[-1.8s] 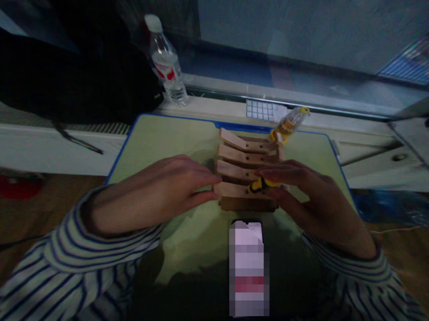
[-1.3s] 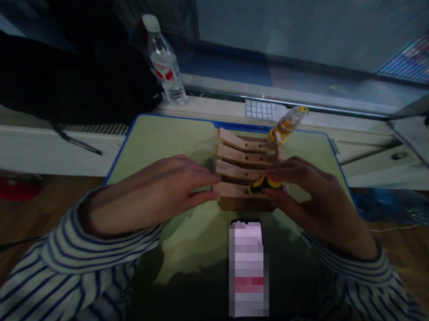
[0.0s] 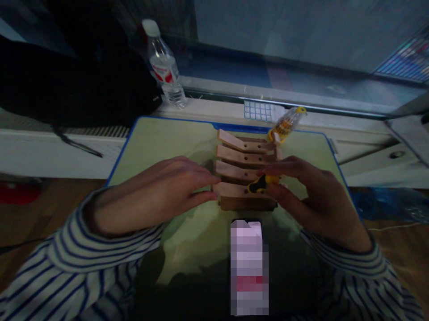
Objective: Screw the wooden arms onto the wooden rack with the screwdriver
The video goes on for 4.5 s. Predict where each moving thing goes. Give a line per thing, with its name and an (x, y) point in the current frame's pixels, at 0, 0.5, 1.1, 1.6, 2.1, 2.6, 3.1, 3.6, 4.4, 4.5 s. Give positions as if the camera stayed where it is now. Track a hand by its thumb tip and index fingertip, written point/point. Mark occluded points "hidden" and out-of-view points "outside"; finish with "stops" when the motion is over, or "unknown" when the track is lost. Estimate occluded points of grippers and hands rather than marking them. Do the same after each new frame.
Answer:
right hand: (270, 192)/(264, 176) (266, 195)/(265, 180) (264, 194)/(258, 177) (267, 189)/(259, 175) (262, 191)/(264, 179) (260, 197)/(253, 179) (259, 195)/(255, 179) (258, 194)/(261, 179) (265, 193)/(254, 179) (264, 194)/(255, 181)

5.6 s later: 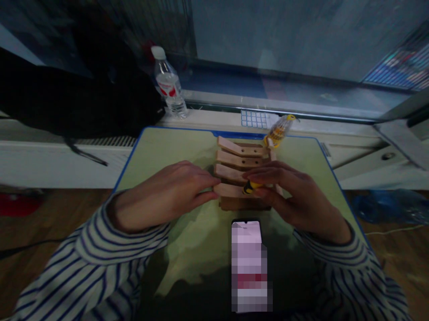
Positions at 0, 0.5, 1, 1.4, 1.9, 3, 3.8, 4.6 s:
yellow and black screwdriver: (253, 185) (255, 186) (258, 181) (250, 176) (250, 176) (252, 180) stops
left hand: (223, 195)/(226, 193) (220, 196)/(225, 192) (231, 195)/(235, 185) (247, 187)/(241, 188) (252, 189)/(248, 189) (255, 189)/(247, 188) (252, 190)/(251, 186) (250, 190)/(251, 191)
right hand: (259, 194)/(249, 182) (257, 194)/(251, 183) (254, 192)/(251, 181) (250, 190)/(243, 176) (255, 188)/(245, 176) (251, 192)/(240, 181) (248, 188)/(253, 182) (253, 186)/(253, 180)

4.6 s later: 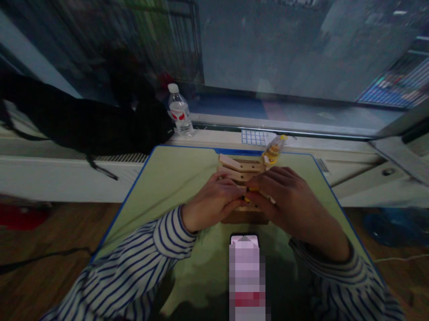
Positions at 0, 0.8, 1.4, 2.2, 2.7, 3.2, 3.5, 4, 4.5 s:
left hand: (246, 202)/(248, 203) (250, 205)/(249, 199) (249, 205)/(249, 200) (234, 204)/(243, 195) unknown
right hand: (247, 197)/(248, 191) (246, 199)/(242, 185) (252, 199)/(242, 187) (250, 201)/(245, 192) (254, 203)/(235, 189) (253, 206)/(238, 200) (248, 206)/(241, 197) (247, 205)/(241, 196) (255, 203)/(238, 186)

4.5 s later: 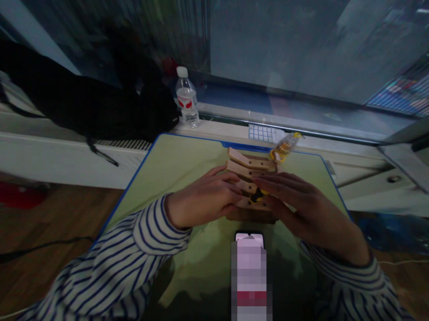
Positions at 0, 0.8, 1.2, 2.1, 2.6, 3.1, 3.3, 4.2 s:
right hand: (268, 203)/(252, 184) (262, 204)/(265, 195) (259, 207)/(250, 193) (258, 207)/(248, 194) (266, 203)/(247, 190) (260, 209)/(256, 201) (256, 207)/(253, 194) (267, 204)/(251, 192)

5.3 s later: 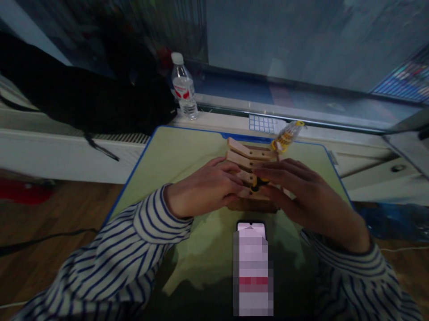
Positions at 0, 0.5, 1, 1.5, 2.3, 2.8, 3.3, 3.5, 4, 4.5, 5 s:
left hand: (241, 197)/(251, 199) (240, 197)/(249, 200) (262, 195)/(258, 188) (258, 191)/(257, 188) (261, 194)/(258, 187) (255, 192)/(259, 190) (262, 197)/(257, 189) (262, 195)/(258, 188) (259, 195)/(257, 191) (259, 192)/(261, 192) (263, 196)/(259, 189)
right hand: (265, 192)/(252, 178) (263, 196)/(260, 189) (261, 192)/(256, 178) (267, 188)/(255, 178) (269, 191)/(256, 173) (265, 190)/(263, 180) (262, 191)/(259, 175) (264, 193)/(253, 171) (264, 191)/(257, 180) (259, 192)/(259, 181) (260, 194)/(255, 174)

